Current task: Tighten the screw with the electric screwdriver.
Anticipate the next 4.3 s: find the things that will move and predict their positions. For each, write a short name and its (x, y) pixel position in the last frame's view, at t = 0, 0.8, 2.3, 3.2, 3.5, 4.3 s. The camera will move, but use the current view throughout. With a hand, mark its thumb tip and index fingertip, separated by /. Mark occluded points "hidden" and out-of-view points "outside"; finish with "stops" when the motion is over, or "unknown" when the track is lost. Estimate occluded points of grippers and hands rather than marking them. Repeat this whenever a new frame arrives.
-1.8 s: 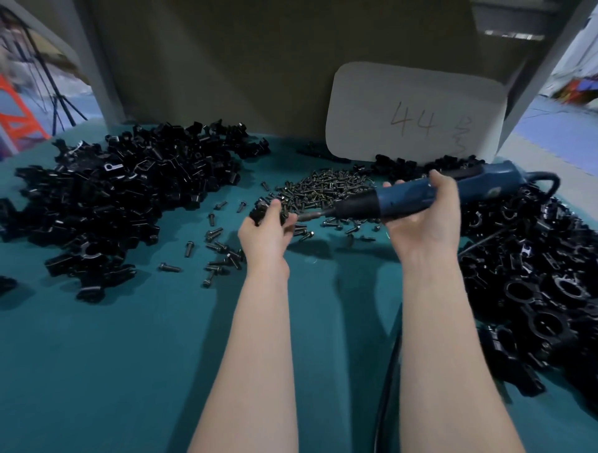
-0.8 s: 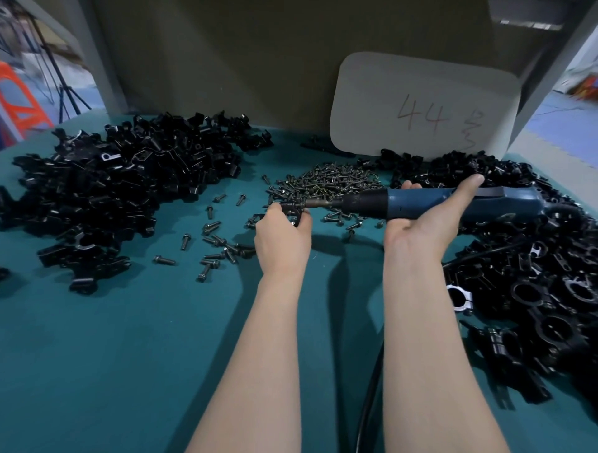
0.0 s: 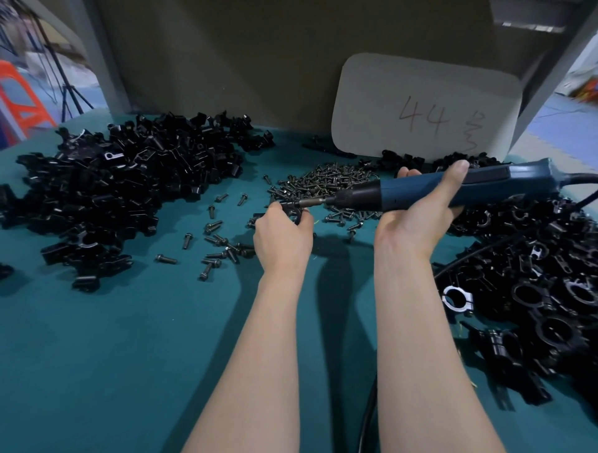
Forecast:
blue electric screwdriver: (435, 190) (434, 183) (444, 178) (390, 203) (407, 198) (401, 184)
black plastic clamp assembly: (286, 211) (286, 211) (274, 203) (256, 198) stops
left hand: (303, 207)/(292, 215) (303, 206)/(294, 214) (276, 184)/(282, 198) (263, 187)/(263, 195) stops
right hand: (453, 165)/(448, 175) (447, 158)/(448, 167) (478, 151)/(453, 159) (401, 164)/(399, 179) (415, 161)/(411, 174) (399, 152)/(403, 160)

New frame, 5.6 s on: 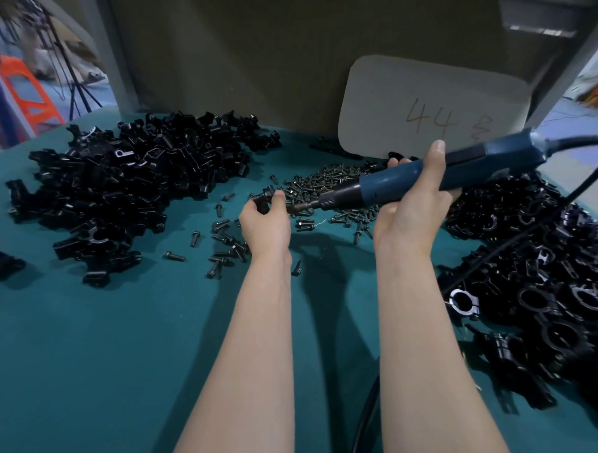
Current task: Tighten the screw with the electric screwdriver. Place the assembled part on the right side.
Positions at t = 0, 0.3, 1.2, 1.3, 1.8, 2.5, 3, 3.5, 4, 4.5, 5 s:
blue electric screwdriver: (420, 177) (422, 161) (421, 148) (421, 148) (437, 107) (384, 225) (364, 244) (373, 241) stops
black plastic clamp assembly: (266, 203) (268, 203) (270, 204) (269, 204) (287, 198) (280, 198) (277, 209) (289, 180) (436, 208) (549, 258) hidden
left hand: (279, 191)/(279, 200) (276, 190)/(278, 202) (277, 192)/(279, 204) (276, 192)/(280, 204) (293, 189)/(295, 194) (296, 196)/(293, 214) (243, 204)/(246, 198) (252, 192)/(243, 184) (420, 199)/(421, 194) (512, 253)/(513, 256) (356, 182)/(365, 175)
right hand: (430, 149)/(440, 162) (418, 136)/(447, 143) (395, 126)/(441, 130) (395, 127)/(441, 129) (395, 103)/(419, 77) (376, 198)/(386, 199) (354, 208)/(387, 190) (290, 188)/(291, 180) (448, 196)/(429, 215) (550, 258)/(569, 247) (384, 181)/(376, 174)

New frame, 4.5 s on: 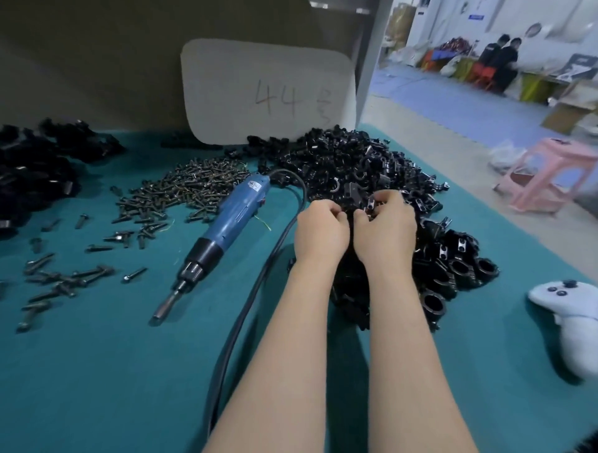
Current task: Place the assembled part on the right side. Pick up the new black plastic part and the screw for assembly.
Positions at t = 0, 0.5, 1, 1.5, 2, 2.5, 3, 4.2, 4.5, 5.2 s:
black plastic bracket: hidden hidden hidden (34, 184) (216, 158) (260, 164) (248, 171) (148, 195) (146, 200) (147, 190)
black plastic clamp piece: hidden hidden hidden hidden hidden hidden (299, 158) (170, 183) (182, 179) (161, 179)
left hand: (339, 209)/(343, 210) (182, 177)/(190, 168) outside outside (210, 150)/(216, 163) (255, 151)/(261, 157) (236, 161)/(239, 163) (139, 193)/(153, 179) (131, 195)/(146, 183) (139, 187)/(156, 174)
right hand: (363, 205)/(375, 192) (207, 170)/(199, 165) outside/(8, 203) (30, 184)/(35, 180) (225, 159)/(214, 153) (300, 197)/(307, 188) (296, 161)/(309, 158) (167, 188)/(162, 172) (180, 171)/(175, 156) (154, 173)/(166, 164)

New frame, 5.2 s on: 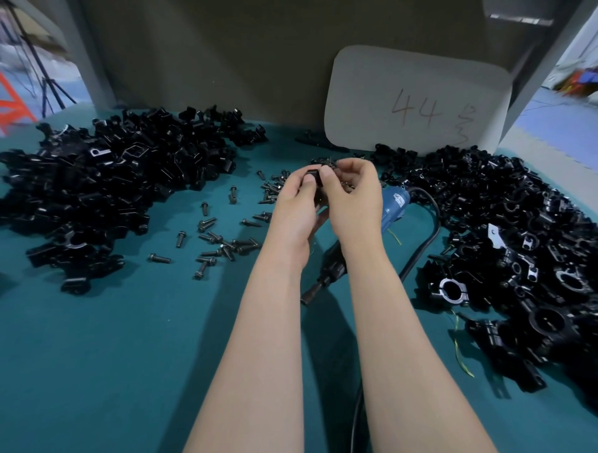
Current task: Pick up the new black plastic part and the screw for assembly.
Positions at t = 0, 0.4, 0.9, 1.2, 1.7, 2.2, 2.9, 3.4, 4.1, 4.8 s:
black plastic bracket: (312, 181) (298, 171) (295, 184) (295, 173) (298, 171) (294, 173) (278, 177) (274, 199) (279, 194) (298, 189)
black plastic clamp piece: (326, 174) (307, 164) (339, 158) (303, 167) (307, 166) (301, 166) (283, 171) (278, 196) (283, 191) (302, 186)
left hand: (305, 177)/(326, 168) (294, 171)/(310, 162) (297, 183)/(300, 176) (304, 188)/(318, 180) (300, 178)/(314, 172) (314, 171)/(310, 166) (293, 175)/(293, 178) (274, 182)/(279, 187) (293, 187)/(288, 189) (312, 193)/(305, 182)
right hand: (324, 167)/(334, 160) (306, 171)/(308, 155) (339, 162)/(338, 145) (305, 174)/(301, 160) (303, 180)/(307, 160) (309, 186)/(308, 161) (304, 188)/(306, 167) (318, 215)/(316, 211) (327, 195)/(320, 198) (299, 184)/(309, 181)

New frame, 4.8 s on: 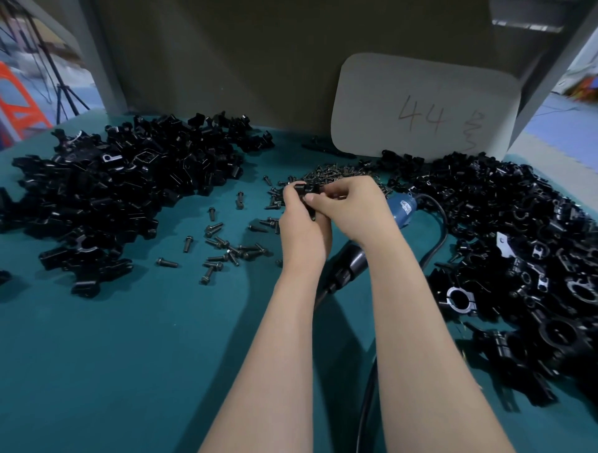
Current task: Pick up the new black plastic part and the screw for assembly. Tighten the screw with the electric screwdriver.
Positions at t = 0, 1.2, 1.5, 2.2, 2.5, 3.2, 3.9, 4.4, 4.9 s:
black plastic bracket: (305, 195) (308, 194) (301, 196) (308, 198) (304, 199) (293, 201) (278, 201) (284, 196) (284, 191)
black plastic clamp piece: (308, 191) (311, 190) (305, 191) (310, 194) (307, 195) (296, 198) (283, 203) (288, 194) (288, 185)
small metal screw: (322, 192) (325, 190) (335, 180) (319, 186) (314, 185) (313, 194) (312, 201) (303, 196) hidden
left hand: (318, 199)/(311, 188) (320, 198)/(318, 188) (317, 188)/(312, 188) (323, 195)/(312, 193) (323, 189)/(305, 190) (309, 192)/(299, 199) (283, 190)/(287, 196) (299, 188)/(298, 189) (300, 184)/(294, 181)
right hand: (305, 190)/(315, 187) (308, 186)/(318, 186) (335, 180)/(325, 178) (318, 183)/(321, 181) (317, 182)/(313, 180) (296, 177)/(306, 190) (318, 193)/(311, 191) (305, 193)/(304, 194) (308, 199)/(310, 215)

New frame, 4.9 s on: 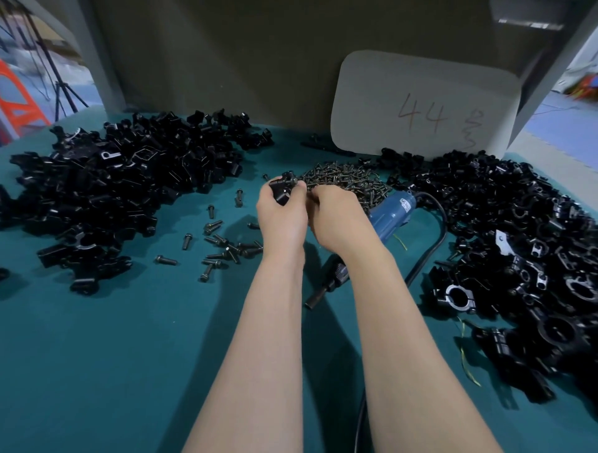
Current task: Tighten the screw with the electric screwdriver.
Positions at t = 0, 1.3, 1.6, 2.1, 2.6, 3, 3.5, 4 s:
blue electric screwdriver: (372, 235) (401, 202) (394, 200) (410, 200) (410, 200) (415, 187) (417, 182) (414, 179)
black plastic bracket: (283, 189) (266, 203) (267, 202) (271, 203) (279, 207) stops
black plastic clamp piece: (287, 183) (274, 208) (274, 207) (275, 200) (282, 204) stops
left hand: (299, 182)/(294, 179) (275, 190)/(272, 194) (277, 190)/(272, 193) (283, 197)/(281, 203) (290, 206)/(284, 209) stops
right hand: (307, 197)/(309, 213) (404, 172)/(406, 181) (392, 173)/(399, 181) (444, 165)/(435, 180) (440, 168)/(432, 185) (439, 161)/(439, 172) (436, 155)/(438, 167) (434, 151)/(442, 162)

